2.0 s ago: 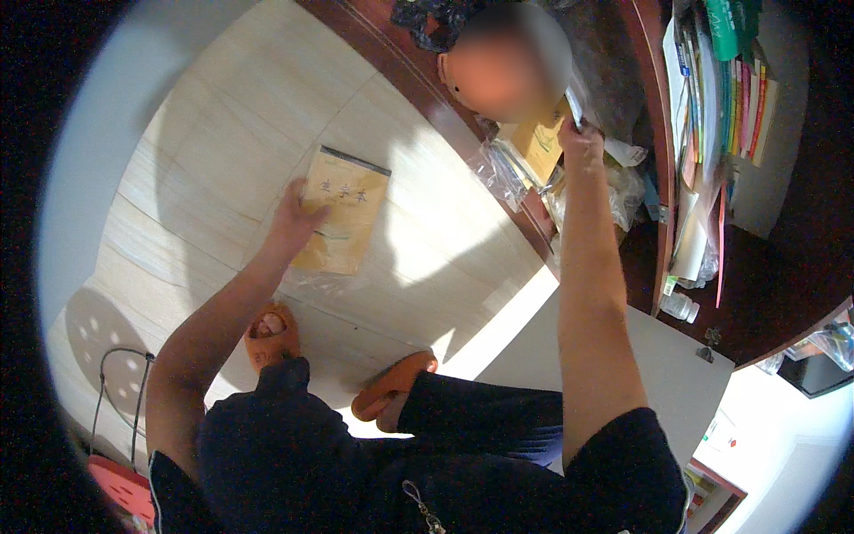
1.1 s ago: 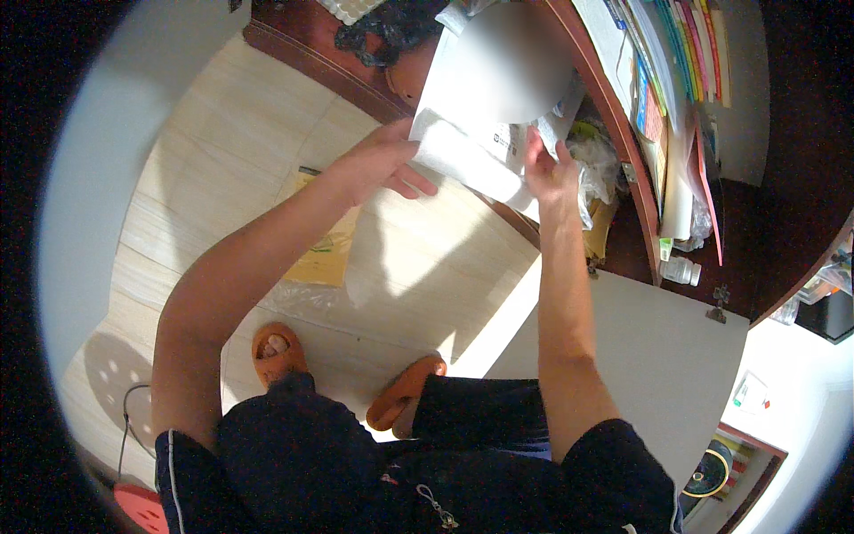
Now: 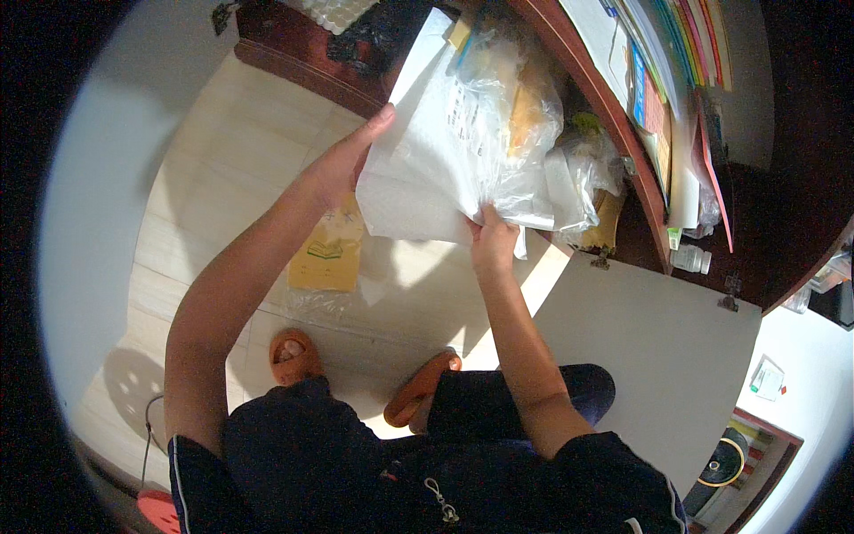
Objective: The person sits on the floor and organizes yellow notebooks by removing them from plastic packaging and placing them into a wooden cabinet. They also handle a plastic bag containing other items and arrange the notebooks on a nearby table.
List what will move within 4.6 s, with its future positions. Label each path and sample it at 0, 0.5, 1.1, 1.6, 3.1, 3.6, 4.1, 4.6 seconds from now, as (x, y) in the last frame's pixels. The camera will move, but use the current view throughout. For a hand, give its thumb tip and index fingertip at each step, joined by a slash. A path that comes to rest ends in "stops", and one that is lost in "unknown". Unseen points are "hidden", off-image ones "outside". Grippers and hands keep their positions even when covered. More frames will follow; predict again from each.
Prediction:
white mailer with loose notebooks and zip pouch: (440, 160) (453, 154) (459, 160) (455, 161) (450, 188) (358, 264) (378, 257) (385, 235)
clear plastic bag with yellow items: (507, 113) (513, 112) (527, 92) (510, 78) (489, 210) (443, 285) (422, 304) (388, 347)
left hand: (397, 126)/(413, 133) (402, 168)/(410, 144) (404, 179)/(414, 148) (403, 180)/(412, 151) (390, 173)/(399, 175) (313, 257)/(317, 249) (329, 238)/(330, 212) (356, 290)/(377, 245)
right hand: (487, 202)/(490, 195) (534, 202)/(532, 200) (523, 116)/(539, 105) (496, 121)/(526, 100) (503, 231)/(488, 210) (517, 283)/(505, 276) (434, 377)/(423, 355) (414, 220)/(434, 196)

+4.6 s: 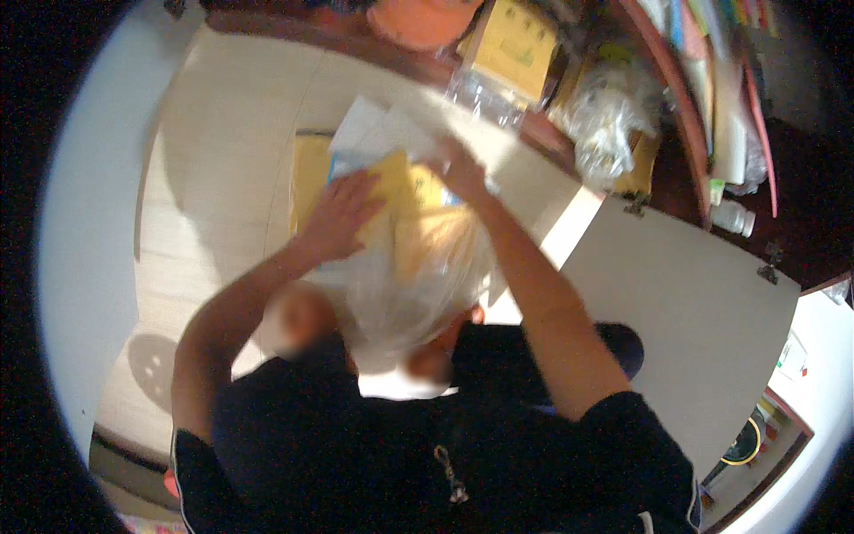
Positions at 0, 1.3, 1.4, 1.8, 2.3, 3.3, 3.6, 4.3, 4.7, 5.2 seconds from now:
white mailer with loose notebooks and zip pouch: (387, 187) (353, 249) stops
plastic-wrapped yellow notebook pack: hidden hidden hidden hidden (505, 41) (458, 133) (451, 143) (449, 158) (454, 165) (451, 165)
left hand: (363, 248)/(380, 198) (362, 212)/(361, 162) (363, 213)/(361, 163) (365, 211)/(364, 159) (367, 205)/(363, 157) (423, 145)/(438, 136) (401, 117)/(429, 126) (429, 169)/(440, 169) (431, 178)/(444, 172) (412, 165)/(431, 168)
right hand: (421, 167)/(441, 138) outside outside outside (509, 91)/(523, 65) (490, 154)/(493, 136) (500, 150)/(490, 131) (491, 142)/(476, 126) (483, 148)/(467, 135) (478, 156)/(454, 144)

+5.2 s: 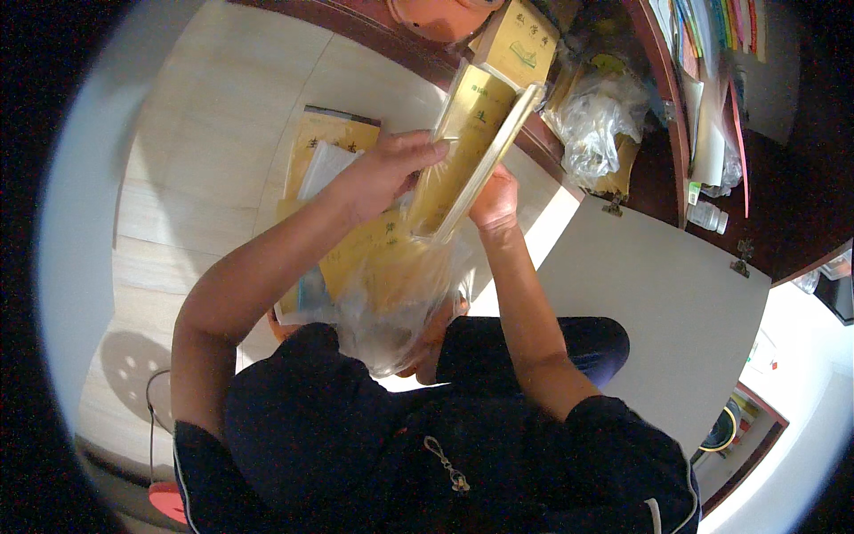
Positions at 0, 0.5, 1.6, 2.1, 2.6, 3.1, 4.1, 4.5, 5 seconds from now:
plastic-wrapped yellow notebook pack: (470, 154) (457, 151) (380, 184) (380, 184) (381, 185) stops
left hand: (444, 146)/(456, 153) (430, 147)/(445, 156) (376, 194)/(374, 188) (374, 195)/(375, 188) (376, 197)/(376, 189) (376, 195)/(375, 188) (376, 195)/(375, 189) (379, 194)/(373, 188) (380, 198)/(380, 187)
right hand: (491, 149)/(468, 135) (488, 149)/(463, 135) (547, 3)/outside (567, 3)/outside (585, 20)/(586, 27) (595, 12)/(598, 15) (517, 9)/outside outside outside

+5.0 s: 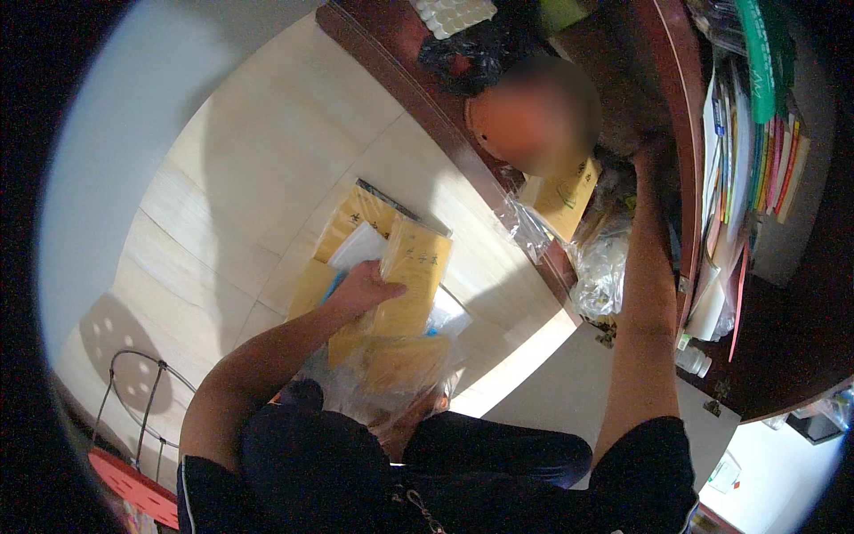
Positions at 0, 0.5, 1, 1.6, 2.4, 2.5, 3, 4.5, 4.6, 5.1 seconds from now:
plastic-wrapped yellow notebook pack: (411, 278) (407, 280) (407, 276) (410, 279) (410, 280) (410, 281) (411, 284) (450, 285) stops
thick stack of yellow pinyin notebooks: hidden hidden hidden hidden (630, 149) (626, 164) (599, 207) (499, 304) (499, 303) (519, 297)
black plastic bag: hidden hidden (631, 152) (627, 159) (643, 181) (645, 185) (618, 174) (614, 207) stops
left hand: (401, 292)/(403, 280) (402, 292)/(401, 280) (404, 292)/(407, 279) (402, 290)/(399, 282) (400, 291)/(400, 279) (400, 290)/(398, 280) (407, 289)/(397, 275) (489, 325)/(492, 287) (487, 323)/(490, 285) (488, 308)/(491, 277)
right hand: (649, 129)/(644, 124) (655, 137)/(648, 133) (652, 148)/(642, 145) (635, 137)/(621, 130) (660, 153)/(655, 145) (661, 167)/(657, 158) (621, 231)/(609, 217) (537, 333)/(518, 313) (538, 332)/(519, 311) (566, 331)/(551, 307)

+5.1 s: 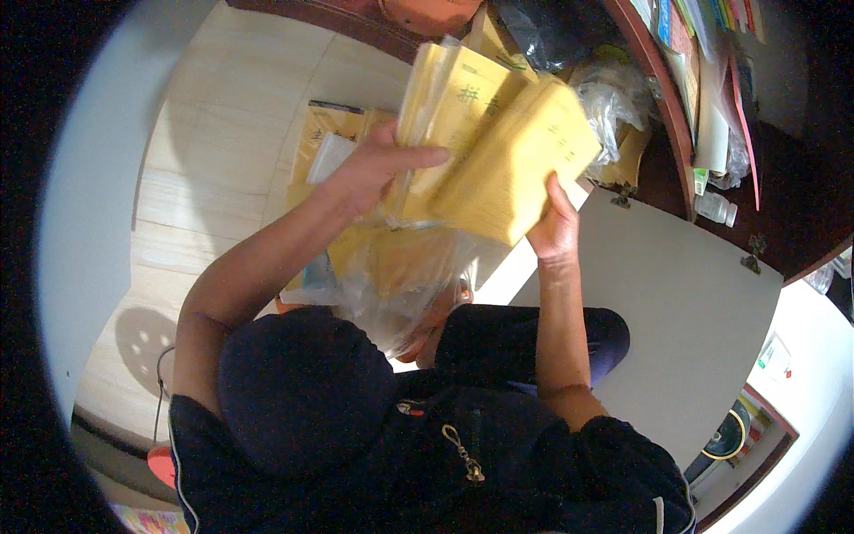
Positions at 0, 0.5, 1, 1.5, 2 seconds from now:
thick stack of yellow pinyin notebooks: (487, 147) (474, 147) (496, 155) (461, 176) (430, 195)
left hand: (443, 154)/(446, 131) (448, 131)/(457, 135) (437, 114)/(461, 127) (452, 174)/(452, 163) (411, 183)/(399, 163)
right hand: (555, 177)/(534, 158) (525, 177)/(506, 159) (550, 188)/(531, 167) (500, 181)/(492, 165) (453, 194)/(467, 170)

